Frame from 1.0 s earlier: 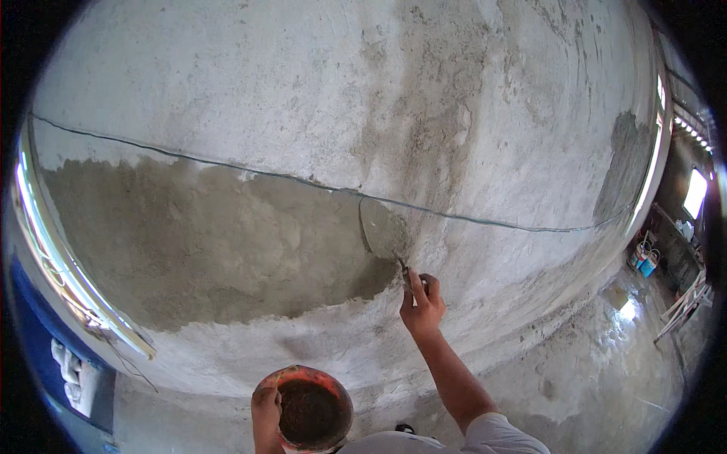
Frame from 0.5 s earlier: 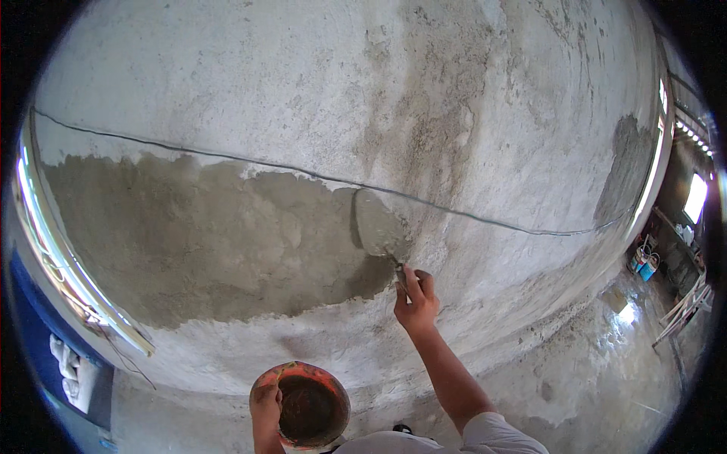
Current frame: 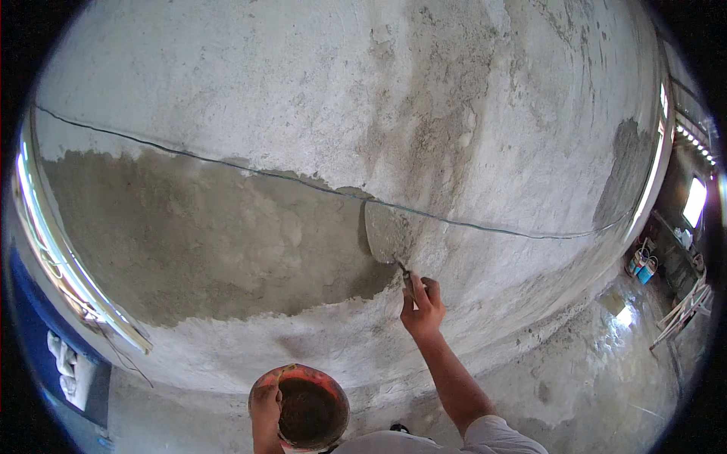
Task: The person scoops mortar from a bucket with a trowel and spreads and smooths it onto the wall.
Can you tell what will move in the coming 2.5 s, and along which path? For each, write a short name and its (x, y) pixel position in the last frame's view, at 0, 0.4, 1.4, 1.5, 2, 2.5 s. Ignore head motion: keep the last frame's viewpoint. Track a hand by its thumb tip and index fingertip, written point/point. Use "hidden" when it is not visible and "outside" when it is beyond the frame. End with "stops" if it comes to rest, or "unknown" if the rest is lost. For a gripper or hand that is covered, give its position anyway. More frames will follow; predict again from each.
metal trowel with dark handle: (389, 241) (388, 251) (365, 390) (369, 390) (377, 387) (367, 379)
orange mortar bucket: (301, 409) (302, 407) (325, 399) (330, 399) (338, 402) (315, 420)
left hand: (275, 382)/(280, 396) (272, 382)/(282, 388) (299, 381)/(307, 391) (299, 384)/(307, 394) (317, 384)/(320, 395) (300, 393)/(305, 411)
right hand: (408, 290)/(411, 274) (405, 304)/(412, 287) (398, 405)/(398, 401) (401, 402)/(405, 399) (406, 414)/(415, 409) (369, 420)/(374, 418)

